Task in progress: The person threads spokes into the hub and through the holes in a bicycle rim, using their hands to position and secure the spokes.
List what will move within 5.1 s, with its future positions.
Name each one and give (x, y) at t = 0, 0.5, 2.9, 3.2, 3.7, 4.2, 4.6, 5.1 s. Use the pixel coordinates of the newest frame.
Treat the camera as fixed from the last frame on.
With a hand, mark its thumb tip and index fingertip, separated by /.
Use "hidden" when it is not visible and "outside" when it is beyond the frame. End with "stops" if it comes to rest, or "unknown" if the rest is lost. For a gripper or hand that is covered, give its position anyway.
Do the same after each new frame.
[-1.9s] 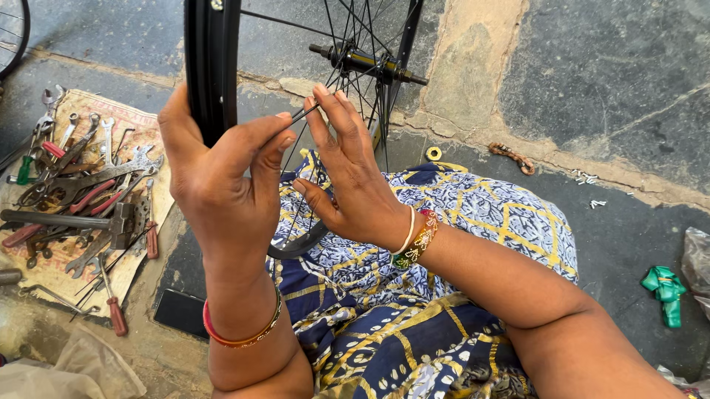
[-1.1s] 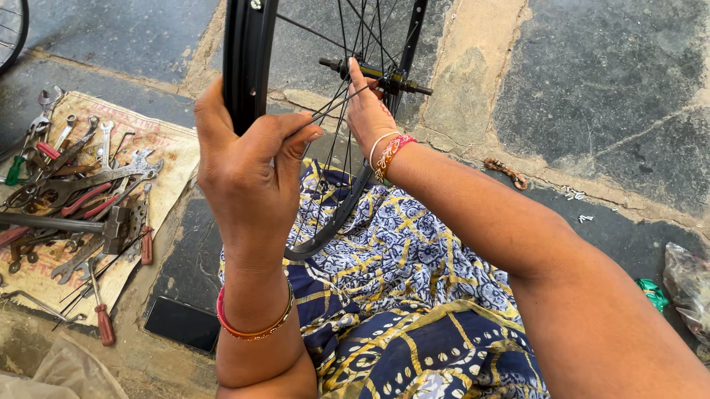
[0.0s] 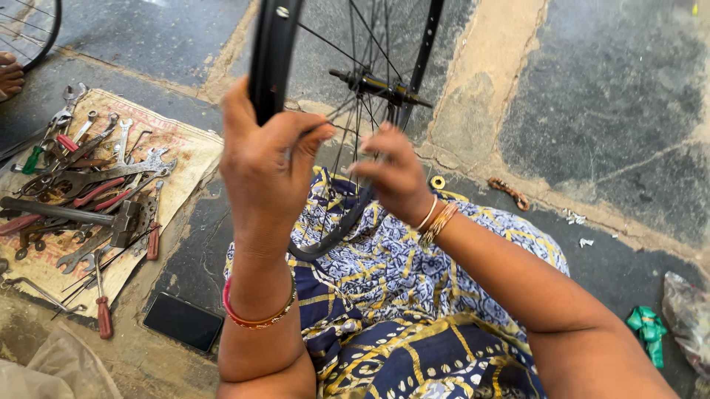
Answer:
black spoked bicycle wheel: (344, 94) (349, 91) hidden (359, 103) (354, 90) (335, 100) (340, 104) (348, 91)
left hand: (334, 122)/(315, 119) (314, 140)/(310, 88) unknown
right hand: (362, 167)/(354, 169) (363, 121)/(355, 118) (571, 203)/(576, 206) (549, 156)/(539, 148) (346, 140)/(316, 137) (336, 134)/(315, 132) (330, 125)/(300, 112) (319, 154)/(310, 143)

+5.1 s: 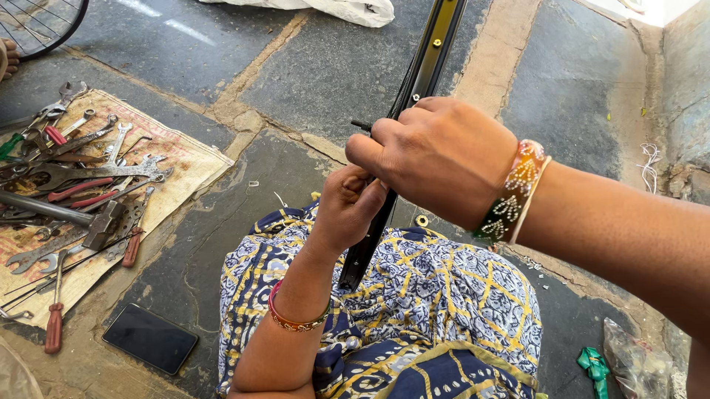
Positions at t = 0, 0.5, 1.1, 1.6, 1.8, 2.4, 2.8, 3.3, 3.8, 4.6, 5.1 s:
black spoked bicycle wheel: (405, 122) (404, 130) (404, 125) (410, 128) (416, 129) (416, 130) (416, 126) (392, 129) (401, 134) (401, 128) (401, 127)
left hand: (387, 178)/(395, 175) (388, 184)/(402, 153) (386, 184)/(395, 181) (390, 191)/(385, 199) (392, 193)/(385, 201) (391, 196)/(384, 204) (384, 197)/(379, 206) (371, 171)/(363, 158) (370, 188)/(373, 179) (370, 189)/(375, 169) (377, 196)/(382, 177)
right hand: (387, 162)/(383, 152) (412, 146)/(378, 129) (386, 164)/(380, 149) (380, 174)/(383, 154) (379, 180)/(387, 166) (380, 185)/(386, 165) (373, 186)/(383, 171) (408, 159)/(400, 135) (372, 185)/(369, 174) (371, 181)/(376, 175) (384, 188)/(376, 174)

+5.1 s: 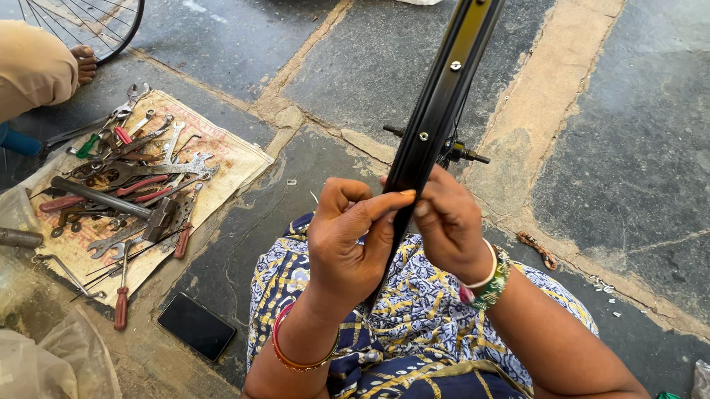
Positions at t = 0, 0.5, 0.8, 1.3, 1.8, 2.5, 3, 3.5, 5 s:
black spoked bicycle wheel: (427, 133) (426, 134) (428, 135) (429, 138) (428, 134) (417, 127) (417, 136) (423, 146) (415, 143)
left hand: (398, 210)/(401, 191) (400, 207)/(393, 190) (396, 209)/(399, 193) (400, 208)/(393, 193) (381, 218)/(377, 187) (371, 260)/(375, 229) (371, 249)/(383, 234) (380, 243)/(392, 227) (317, 216)/(315, 191)
right hand: (408, 200)/(399, 184) (395, 196)/(407, 194) (402, 202)/(395, 184) (392, 194)/(409, 194) (395, 195)/(401, 188) (400, 168)/(390, 161) (402, 150)/(425, 157) (425, 138)/(428, 136) (587, 286)/(592, 289)

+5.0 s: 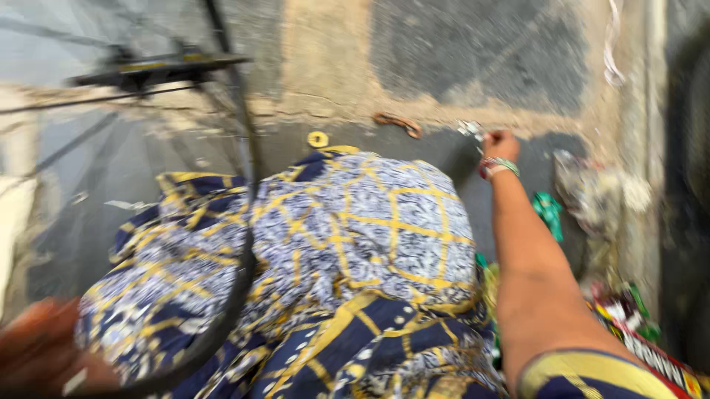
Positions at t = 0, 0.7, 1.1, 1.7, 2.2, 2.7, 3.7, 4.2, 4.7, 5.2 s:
black spoked bicycle wheel: (144, 122) (37, 204) outside outside outside (17, 219) (8, 200) outside outside outside
left hand: (27, 351)/(4, 313) (132, 303)/(118, 256) (131, 290)/(133, 264) (140, 309)/(153, 288) (161, 314)/(152, 280) (94, 351)/(88, 294) (77, 350)/(31, 359) (59, 353)/(27, 354) (39, 353)/outside (39, 366)/outside
right hand: (484, 129)/(490, 128) outside (4, 389)/outside outside outside outside (83, 328)/(58, 334) (94, 311)/(38, 315) (57, 327)/(18, 332) (67, 332)/(27, 337)

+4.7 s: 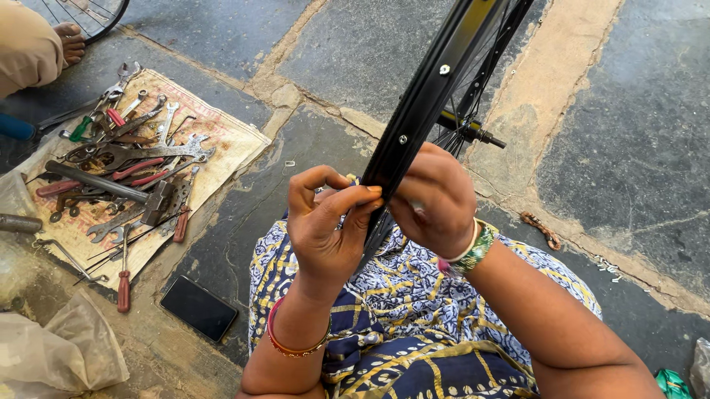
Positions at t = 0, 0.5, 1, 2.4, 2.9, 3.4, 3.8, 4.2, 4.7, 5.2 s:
black spoked bicycle wheel: (427, 116) (425, 116) (422, 122) (443, 110) (441, 102) (388, 101) (374, 133) (375, 137) (390, 113) (431, 107)
round metal spoke key: (474, 208) (474, 208) (474, 208) (474, 208) (474, 208) (474, 208) (474, 208) (470, 200) (480, 165) (485, 110)
left hand: (376, 195)/(372, 184) (374, 202)/(370, 187) (369, 201)/(371, 188) (375, 196)/(362, 171) (369, 213)/(353, 180) (317, 234)/(286, 204) (304, 208)/(253, 191) (326, 201)/(277, 183) (354, 199)/(319, 175) (386, 204)/(371, 173)
right hand: (384, 190)/(393, 177) (378, 197)/(382, 184) (388, 190)/(390, 158) (540, 190)/(552, 179) (502, 236)/(511, 240) (526, 190)/(522, 187) (495, 205)/(512, 215) (448, 221)/(472, 206) (473, 186)/(486, 179) (413, 192)/(416, 135)

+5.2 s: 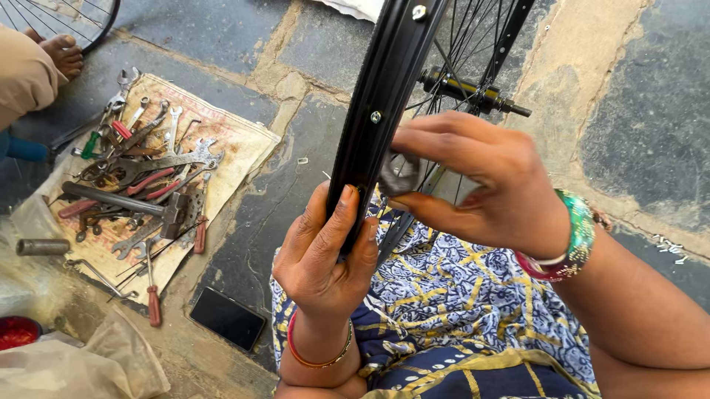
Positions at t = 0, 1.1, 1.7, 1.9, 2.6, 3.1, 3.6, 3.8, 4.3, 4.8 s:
black spoked bicycle wheel: (410, 94) (421, 102) (412, 101) (428, 99) (415, 102) (421, 101) (417, 101) (424, 102) (417, 102) (410, 100)
round metal spoke key: (399, 174) (391, 199) (390, 179) (398, 191) (389, 180) (396, 181) (390, 182) (404, 181) (393, 192) (416, 152)
left hand: (374, 217)/(347, 188) (377, 229)/(358, 195) (373, 221)/(353, 187) (385, 234)/(367, 197) (371, 227)/(354, 190) (377, 231)/(355, 194) (369, 226)/(350, 190) (379, 231)/(361, 193) (369, 225)/(352, 190) (369, 226)/(351, 189)
right hand: (401, 201)/(393, 136) (368, 192)/(357, 143) (375, 205)/(401, 168) (353, 183)/(358, 146) (382, 203)/(396, 166) (378, 218)/(369, 164) (363, 215)/(401, 188) (355, 185)/(383, 149) (382, 227)/(381, 179) (410, 193)/(415, 155)

